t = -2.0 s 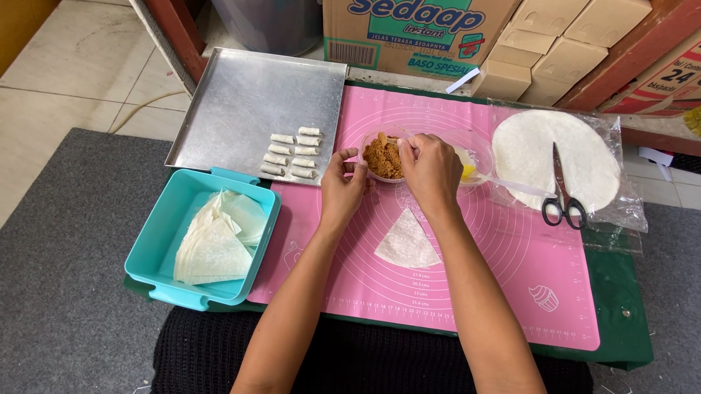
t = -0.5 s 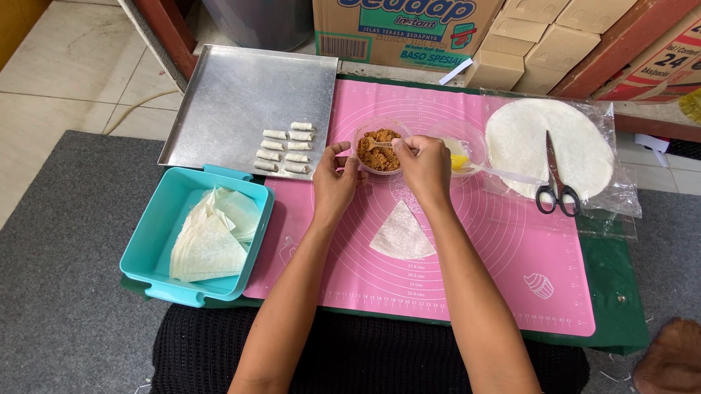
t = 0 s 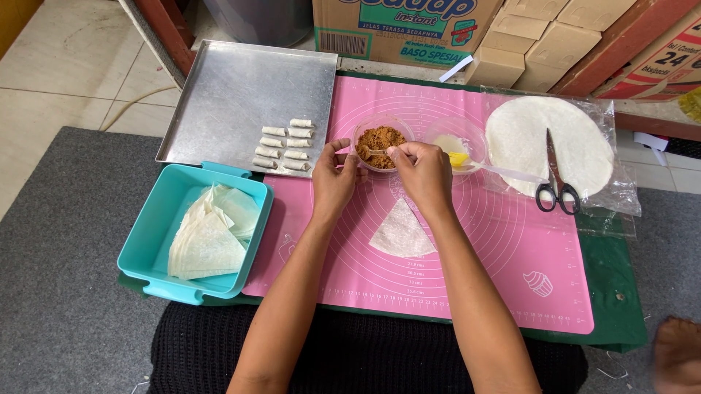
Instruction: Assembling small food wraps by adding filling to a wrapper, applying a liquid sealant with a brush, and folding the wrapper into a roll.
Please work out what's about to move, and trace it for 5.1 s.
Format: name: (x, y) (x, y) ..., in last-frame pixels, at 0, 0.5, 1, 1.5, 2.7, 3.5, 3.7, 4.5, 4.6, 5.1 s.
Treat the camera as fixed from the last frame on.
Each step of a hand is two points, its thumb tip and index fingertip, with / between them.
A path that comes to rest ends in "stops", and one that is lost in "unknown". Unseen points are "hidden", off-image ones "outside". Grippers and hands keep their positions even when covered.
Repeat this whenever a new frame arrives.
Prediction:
small clear plastic spoon: (378, 152) (387, 144) (392, 153) (379, 149) (425, 219) (427, 234) (425, 234) (418, 242) (418, 243) (417, 235)
left hand: (351, 153)/(347, 142) (351, 154)/(347, 142) (352, 155)/(350, 143) (352, 157)/(349, 141) (389, 212)/(395, 202) (382, 239)/(386, 227) stops
right hand: (391, 152)/(388, 161) (406, 142)/(399, 149) (413, 154)/(410, 163) (393, 150)/(391, 159) (450, 211)/(445, 221) (450, 236)/(444, 241) (447, 237)/(445, 240) (442, 252)/(441, 253) (440, 252)/(441, 253) (441, 240)/(439, 239)

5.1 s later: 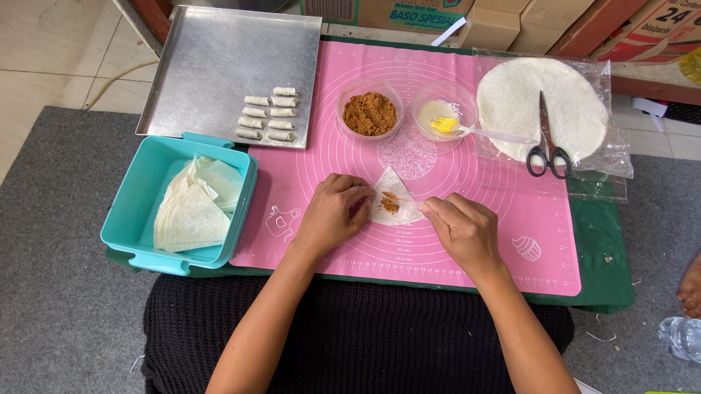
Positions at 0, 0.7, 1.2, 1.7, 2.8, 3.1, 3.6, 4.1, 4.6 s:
small clear plastic spoon: (404, 201) (402, 200) (400, 195) (393, 200) (415, 196) (412, 197) (404, 196) (413, 137) (375, 115)
right hand: (428, 206)/(425, 205) (425, 201)/(425, 205) (426, 200)/(427, 205) (415, 200)/(418, 208) (437, 197)/(438, 204) (427, 197)/(430, 204) (421, 197)/(425, 207) (434, 140)/(432, 151) (380, 116)/(387, 129)

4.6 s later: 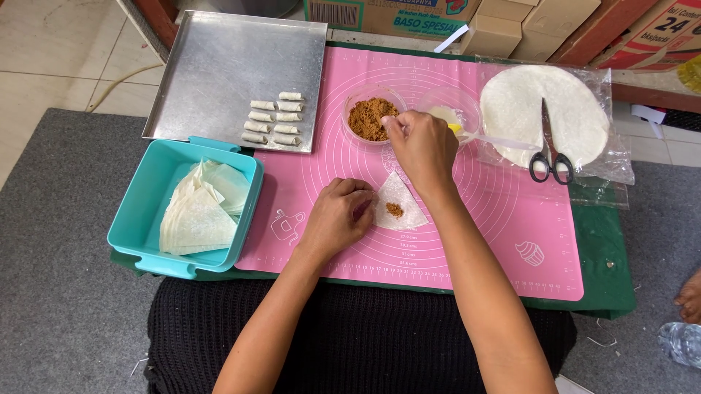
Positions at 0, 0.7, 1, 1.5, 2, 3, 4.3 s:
small clear plastic spoon: (380, 120) (394, 125) stops
yellow silicone brush with clear handle: (481, 137) (484, 138) (484, 135) (498, 128) (516, 130) (513, 148) (445, 172)
left hand: (375, 208)/(374, 199) (403, 178)/(410, 168) (430, 134)/(436, 131) (428, 132)/(429, 131) (433, 132)/(434, 129) (423, 155)/(431, 150) (370, 209)/(371, 199)
right hand: (385, 122)/(392, 134) (496, 152)/(517, 137) (502, 139)/(511, 125) (531, 127)/(523, 120) (549, 119)/(547, 111) (580, 144)/(559, 139) (490, 165)/(485, 158)

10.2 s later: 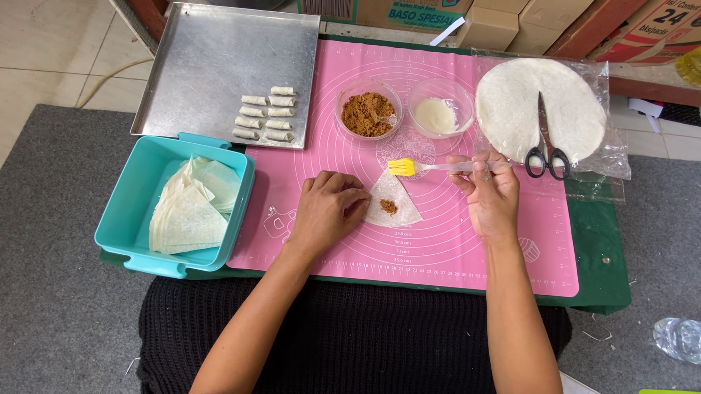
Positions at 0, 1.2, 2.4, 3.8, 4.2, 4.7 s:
yellow silicone brush with clear handle: (439, 166) (439, 162) (495, 138) (478, 126) stops
left hand: (364, 207)/(365, 197) (364, 208)/(364, 197) (363, 207)/(364, 198) (355, 217)/(355, 199) (361, 219)/(362, 211) (361, 215)/(363, 213)
right hand: (481, 161)/(479, 159) (481, 157)/(478, 156) (540, 147)/(540, 144) (397, 237)/(393, 233) (397, 228)/(393, 225) (394, 229)/(393, 227)

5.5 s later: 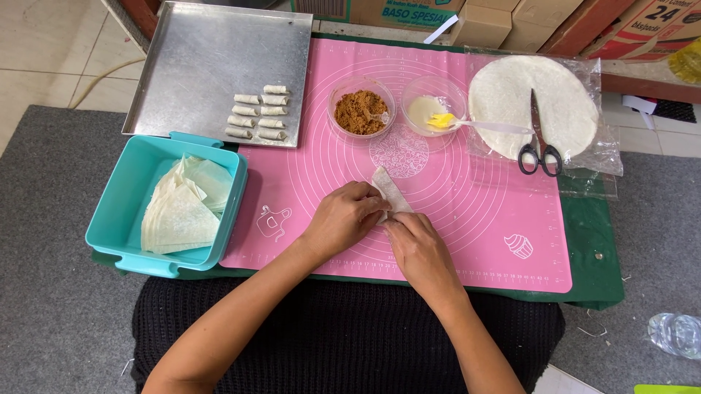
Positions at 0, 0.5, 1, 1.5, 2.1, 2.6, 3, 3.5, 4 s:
right hand: (387, 232)/(383, 226) (388, 234)/(390, 230) (396, 222)/(389, 211) (397, 229)/(387, 215) (422, 221)/(421, 212) (412, 222)/(416, 219) (399, 213)/(401, 211) (388, 214)/(391, 206) (392, 214)/(392, 204)

